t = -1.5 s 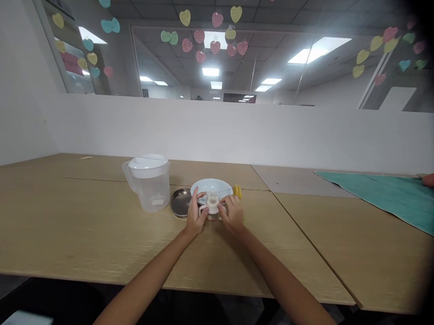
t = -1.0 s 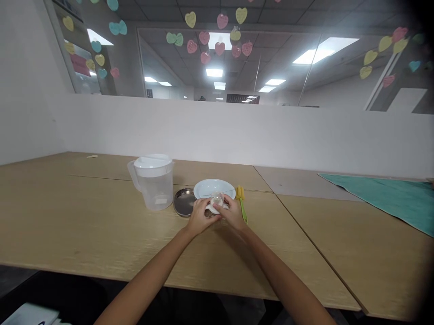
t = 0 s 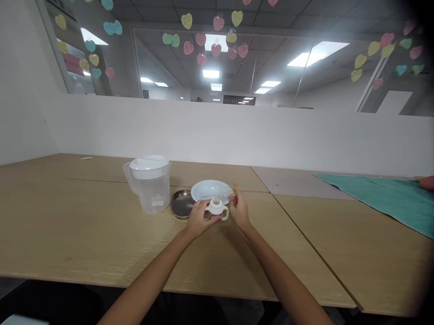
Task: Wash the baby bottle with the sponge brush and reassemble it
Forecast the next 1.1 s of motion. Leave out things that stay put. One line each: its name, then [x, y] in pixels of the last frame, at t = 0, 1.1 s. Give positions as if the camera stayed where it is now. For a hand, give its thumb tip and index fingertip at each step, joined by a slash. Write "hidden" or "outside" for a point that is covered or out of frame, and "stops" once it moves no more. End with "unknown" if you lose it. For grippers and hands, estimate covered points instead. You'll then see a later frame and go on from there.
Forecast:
right hand: [231, 198]/[233, 185] [219, 208]/[215, 198]

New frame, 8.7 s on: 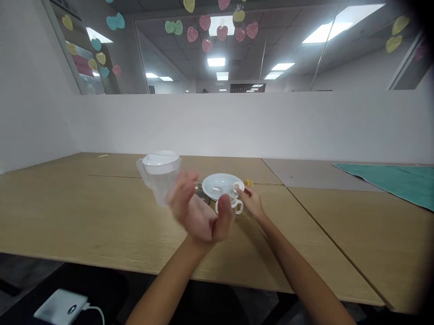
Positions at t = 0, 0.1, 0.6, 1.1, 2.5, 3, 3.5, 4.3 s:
white screw collar ring: [238, 188] [239, 187] [237, 183] [225, 177] [220, 186] [242, 174] [235, 189] hidden
clear silicone nipple: hidden hidden [232, 184] [220, 179] [214, 186] [203, 179] [208, 187] hidden
right hand: [239, 189]/[237, 187] [238, 190]/[236, 187] [238, 188]/[235, 184] [237, 186]/[235, 185] [216, 194]/[217, 178] [238, 181]/[243, 169] [233, 188]/[234, 185] [232, 194]/[228, 197]

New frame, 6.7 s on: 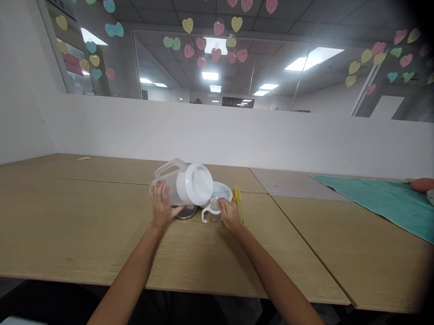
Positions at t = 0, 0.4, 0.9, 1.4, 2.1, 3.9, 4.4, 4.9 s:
clear plastic pitcher with white lid: [183, 187] [181, 185] [156, 181] [154, 182] [152, 185] stops
left hand: [185, 204]/[168, 185] [185, 203]/[169, 185] [170, 192]/[136, 184] [168, 191]/[135, 185] [168, 190]/[133, 188] unknown

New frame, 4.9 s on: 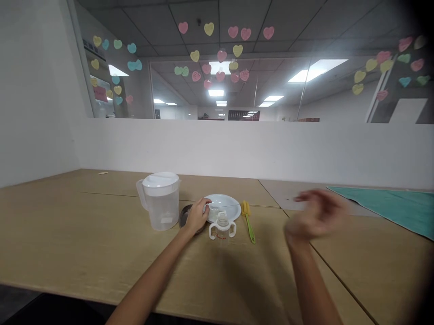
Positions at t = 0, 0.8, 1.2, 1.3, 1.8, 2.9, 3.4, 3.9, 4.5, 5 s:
clear bottle cap: hidden hidden hidden hidden hidden hidden hidden hidden [211, 205] [204, 194]
clear silicone nipple: hidden [214, 204] [215, 193] [219, 188] [215, 190] [214, 179] [213, 181] [194, 204] hidden hidden
yellow sponge brush with green handle: [248, 220] [250, 218] [257, 207] [261, 197] [234, 199] [225, 209] [224, 210] [233, 203] [239, 197] [236, 201]
left hand: [207, 205]/[212, 202] [210, 206]/[215, 202] [216, 191]/[219, 193] [218, 189]/[220, 190] [216, 191]/[218, 194] [214, 183]/[214, 180] [214, 185]/[211, 182] [192, 204]/[195, 203] [214, 202]/[210, 202] [204, 198]/[204, 190]
right hand: [295, 192]/[296, 181] [252, 222]/[252, 215] [259, 213]/[261, 208] [262, 206]/[263, 201] [244, 213]/[236, 205] [239, 220]/[231, 212] [239, 221]/[231, 212] [245, 216]/[238, 208] [248, 213]/[243, 202] [245, 213]/[240, 206]

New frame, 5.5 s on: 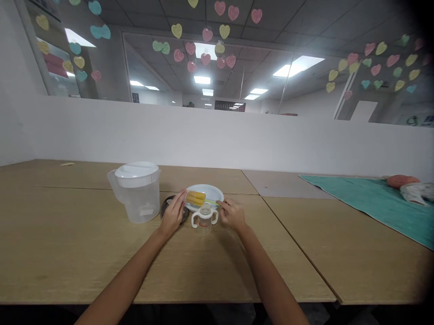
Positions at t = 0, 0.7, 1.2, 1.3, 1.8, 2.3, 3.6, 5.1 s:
clear bottle cap: [184, 196] [186, 197] [185, 193] [186, 192] [184, 190] [174, 196] [171, 202] hidden
yellow sponge brush with green handle: [208, 201] [207, 200] [219, 191] [215, 192] [210, 196] [218, 191] [221, 190] [212, 201]
left hand: [185, 204]/[189, 192] [186, 193]/[191, 193] [188, 199]/[186, 188] [188, 199]/[186, 188] [188, 198]/[182, 188] [177, 198]/[167, 186] [197, 199]/[198, 199] [184, 197]/[184, 196]
right hand: [223, 208]/[216, 203] [222, 205]/[214, 199] [232, 203]/[224, 194] [228, 204]/[220, 195] [225, 207]/[217, 198] [231, 204]/[224, 195] [232, 203]/[227, 194] [228, 207]/[221, 202]

